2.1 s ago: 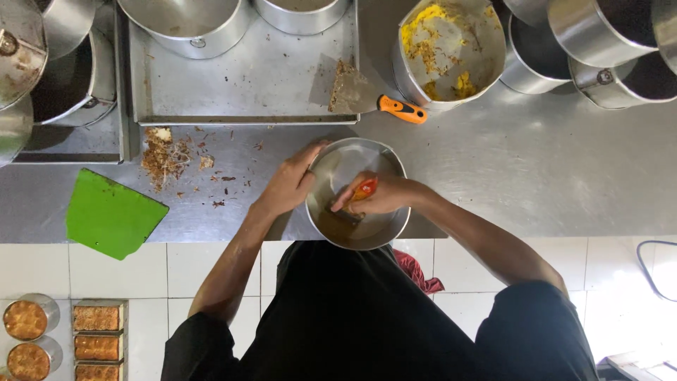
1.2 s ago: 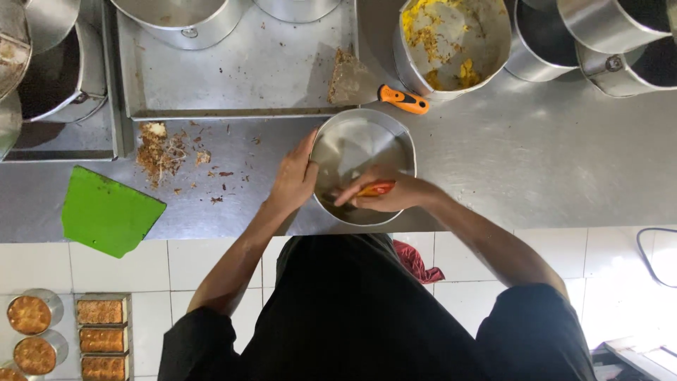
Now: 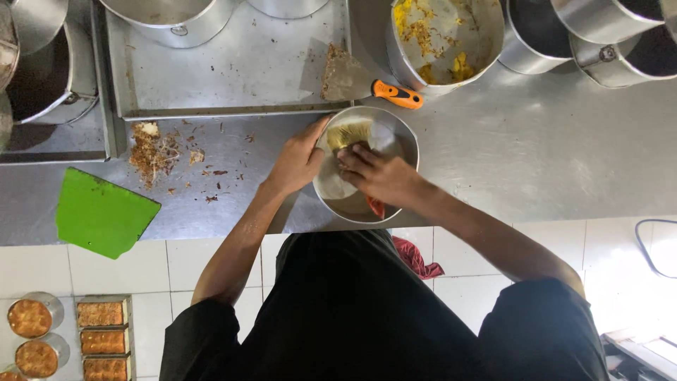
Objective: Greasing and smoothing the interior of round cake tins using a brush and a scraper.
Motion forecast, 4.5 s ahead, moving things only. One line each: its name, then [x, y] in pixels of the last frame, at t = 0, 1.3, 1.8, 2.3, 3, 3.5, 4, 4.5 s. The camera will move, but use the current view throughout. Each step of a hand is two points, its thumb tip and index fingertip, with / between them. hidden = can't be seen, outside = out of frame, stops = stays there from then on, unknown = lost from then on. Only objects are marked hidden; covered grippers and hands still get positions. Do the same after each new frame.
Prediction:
round aluminium cake tin: [366, 165] [364, 163] [365, 162] [367, 162] [366, 165] [367, 167] [368, 174] [349, 163]
red-handled pastry brush: [361, 169] [382, 170] [378, 176] [359, 197] [364, 167] [373, 181] [391, 167] [397, 179]
left hand: [318, 149]/[327, 114] [317, 148]/[325, 114] [320, 145]/[321, 113] [319, 138]/[326, 115] [320, 142]/[327, 118] [322, 154]/[314, 146] [326, 155]/[315, 147] [309, 153]/[305, 132]
right hand: [362, 172]/[343, 168] [384, 191]/[376, 170] [373, 182]/[357, 174] [368, 204]/[342, 208] [362, 171]/[353, 162] [372, 191]/[361, 186] [391, 179]/[378, 166] [392, 188]/[383, 174]

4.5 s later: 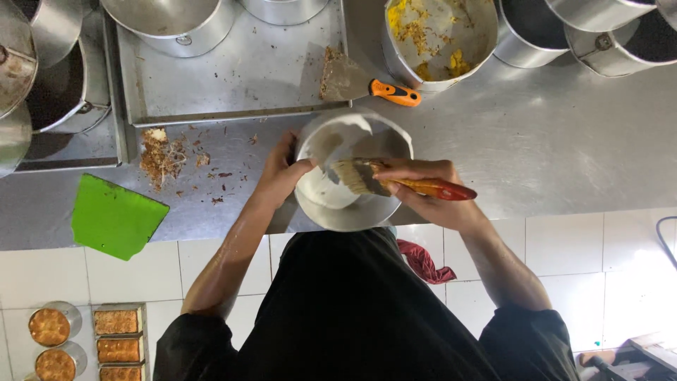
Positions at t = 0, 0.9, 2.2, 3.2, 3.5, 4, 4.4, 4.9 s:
round aluminium cake tin: [352, 169] [327, 124] [347, 163] [345, 161] [351, 165] [350, 158] [348, 150] [343, 141]
red-handled pastry brush: [396, 181] [366, 168] [366, 155] [379, 163] [362, 182] [345, 165] [345, 142] [353, 125]
left hand: [313, 161]/[309, 141] [288, 158]/[261, 112] [311, 171]/[305, 117] [303, 154]/[300, 116] [310, 157]/[308, 118] [300, 156]/[289, 119] [295, 162]/[286, 125] [304, 167]/[284, 130]
right hand: [391, 191]/[382, 177] [368, 188]/[347, 178] [368, 162]/[365, 148] [375, 191]/[380, 168] [352, 202]/[372, 194] [331, 165]/[321, 160] [341, 135]/[332, 125] [370, 116]/[365, 103]

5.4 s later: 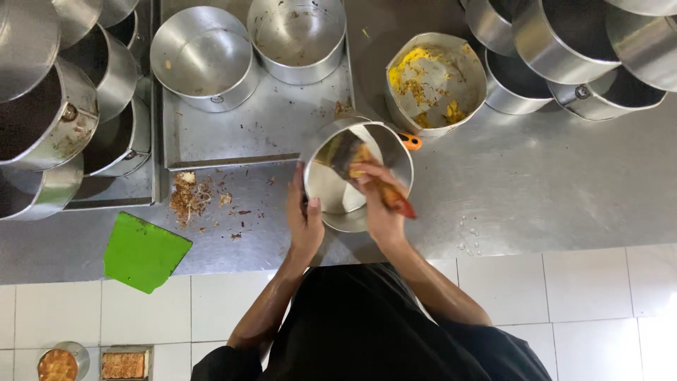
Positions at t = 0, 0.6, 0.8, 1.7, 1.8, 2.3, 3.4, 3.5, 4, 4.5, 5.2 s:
round aluminium cake tin: [355, 174] [347, 172] [356, 179] [330, 186] [325, 182] [332, 181] [350, 177] [350, 176] [362, 168] stops
red-handled pastry brush: [365, 173] [353, 180] [337, 195] [342, 235] [350, 220] [349, 241] [364, 232] [369, 232] [377, 217] [384, 200] [390, 160]
left hand: [314, 196]/[299, 166] [292, 191]/[288, 159] [300, 196]/[297, 163] [269, 206]/[269, 168] [265, 203]/[261, 163] [278, 196]/[274, 162] [332, 192]/[327, 155] [334, 192]/[329, 153] [357, 180]/[355, 143] [363, 171]/[360, 134] [330, 185]/[297, 151]
right hand: [370, 177]/[365, 169] [355, 189]/[348, 180] [329, 201]/[322, 193] [340, 248]/[327, 244] [354, 236]/[338, 232] [354, 257]/[337, 253] [375, 254]/[355, 244] [380, 260]/[362, 249] [380, 232]/[368, 228] [390, 217]/[380, 207] [404, 168]/[397, 151]

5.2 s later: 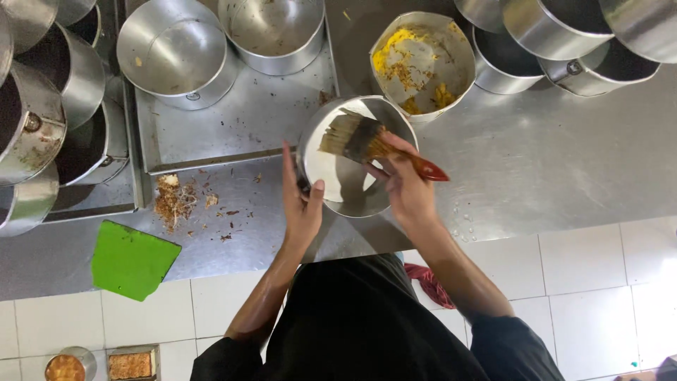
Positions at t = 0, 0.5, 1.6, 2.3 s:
round aluminium cake tin: [358, 157] [356, 173] [347, 170] [333, 167]
red-handled pastry brush: [381, 148] [381, 147] [422, 139] [442, 90]
left hand: [321, 178]/[284, 144] [326, 193]/[306, 162] [310, 197]/[293, 169] [285, 195]/[285, 169]
right hand: [396, 155]/[388, 139] [388, 148]/[380, 136] [455, 152]/[441, 136] [462, 111]/[475, 83]

